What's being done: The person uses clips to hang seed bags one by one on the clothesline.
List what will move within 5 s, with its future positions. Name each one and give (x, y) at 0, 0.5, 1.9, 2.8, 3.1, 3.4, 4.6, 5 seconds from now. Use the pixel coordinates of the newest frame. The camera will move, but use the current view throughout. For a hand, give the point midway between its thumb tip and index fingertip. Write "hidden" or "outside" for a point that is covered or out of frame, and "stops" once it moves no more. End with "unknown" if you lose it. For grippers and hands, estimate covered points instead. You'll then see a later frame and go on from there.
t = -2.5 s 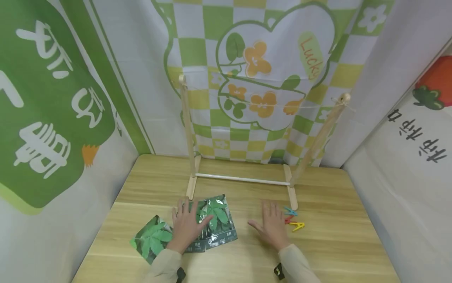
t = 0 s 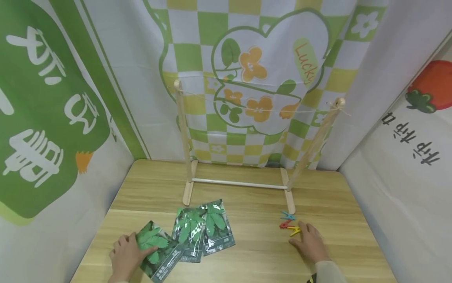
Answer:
green seed bag: (157, 251) (157, 250) (158, 247) (160, 244) (160, 242) (160, 237) (162, 221) (166, 219)
yellow clip: (295, 230) (293, 231) (292, 232) (291, 230) (290, 227) (289, 222) (285, 208) (285, 204)
left hand: (142, 238) (138, 236) (134, 240) (137, 234) (136, 228) (137, 223) (139, 209) (145, 204)
right hand: (286, 228) (285, 230) (281, 232) (280, 228) (279, 224) (279, 219) (277, 200) (278, 198)

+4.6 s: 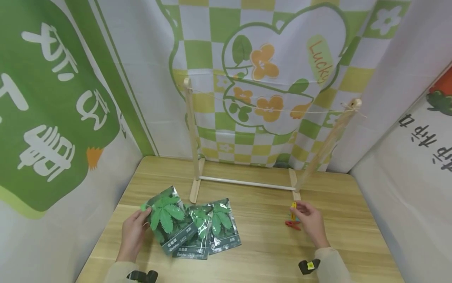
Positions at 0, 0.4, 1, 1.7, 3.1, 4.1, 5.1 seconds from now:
green seed bag: (169, 220) (173, 218) (175, 209) (179, 196) (186, 171) (198, 154) (210, 143)
yellow clip: (293, 210) (293, 206) (293, 197) (294, 181) (287, 149) (272, 119) (238, 93)
left hand: (147, 205) (153, 201) (154, 193) (157, 181) (164, 156) (176, 139) (192, 126)
right hand: (285, 202) (286, 199) (285, 191) (286, 177) (281, 147) (267, 118) (232, 90)

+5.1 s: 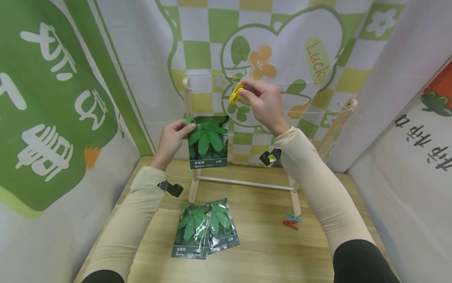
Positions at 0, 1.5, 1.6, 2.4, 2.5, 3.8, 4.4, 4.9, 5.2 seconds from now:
green seed bag: (208, 142) (215, 133) stops
yellow clip: (236, 93) (220, 105) stops
left hand: (191, 126) (198, 119) (198, 119) (193, 119) (193, 119) (189, 143) (190, 155) (188, 163) (186, 169)
right hand: (230, 90) (214, 99) (214, 99) (218, 106) (218, 108) (238, 142) (245, 154) (251, 165) (253, 171)

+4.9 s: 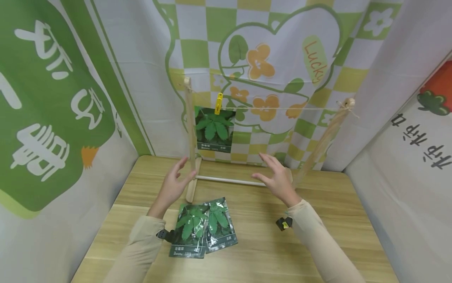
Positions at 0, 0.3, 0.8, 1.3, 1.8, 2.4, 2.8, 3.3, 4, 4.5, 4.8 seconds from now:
left hand: (186, 163) (184, 169) (185, 178) (185, 190) (186, 197) (185, 203) (181, 206) (179, 212) (183, 214) stops
right hand: (249, 164) (251, 170) (254, 181) (260, 191) (265, 198) (279, 201) (283, 204) (284, 214) (286, 220) stops

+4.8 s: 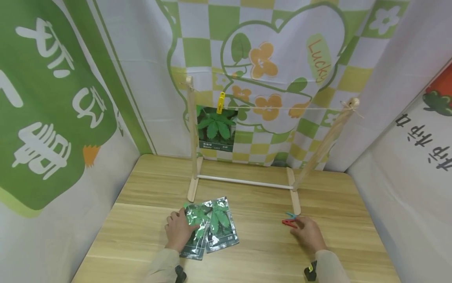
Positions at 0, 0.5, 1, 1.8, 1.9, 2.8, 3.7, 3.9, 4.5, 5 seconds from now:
green seed bag: (193, 231) (191, 231) (190, 232) (190, 233) (189, 233) (190, 235) (192, 221) (192, 218) (192, 212) (195, 205)
red clip: (290, 223) (289, 224) (289, 224) (290, 224) (290, 223) (295, 220) (297, 211) (297, 210) (294, 204) (294, 198)
left hand: (186, 215) (183, 213) (179, 213) (177, 214) (177, 214) (179, 217) (175, 205) (174, 203) (174, 197) (177, 190)
right hand: (285, 221) (284, 226) (286, 226) (285, 224) (285, 222) (289, 213) (290, 202) (290, 200) (288, 194) (287, 190)

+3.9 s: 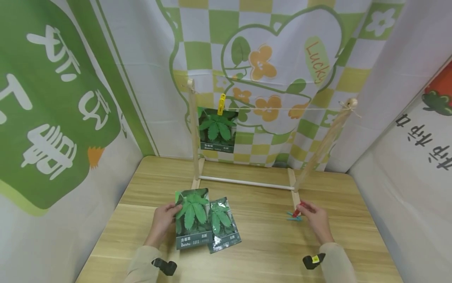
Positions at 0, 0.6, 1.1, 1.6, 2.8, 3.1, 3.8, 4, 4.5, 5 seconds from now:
green seed bag: (194, 219) (194, 212) (197, 205) (198, 201) (200, 189) (200, 186) (200, 176) (200, 173) (202, 167) (205, 161)
red clip: (298, 210) (295, 204) (295, 197) (295, 190) (295, 174) (295, 171) (289, 161) (287, 159) (289, 150) (290, 139)
left hand: (176, 204) (177, 197) (179, 190) (179, 187) (181, 175) (181, 173) (179, 165) (180, 162) (183, 155) (185, 149)
right hand: (291, 200) (289, 194) (288, 190) (288, 186) (289, 170) (289, 167) (283, 159) (283, 156) (284, 147) (285, 137)

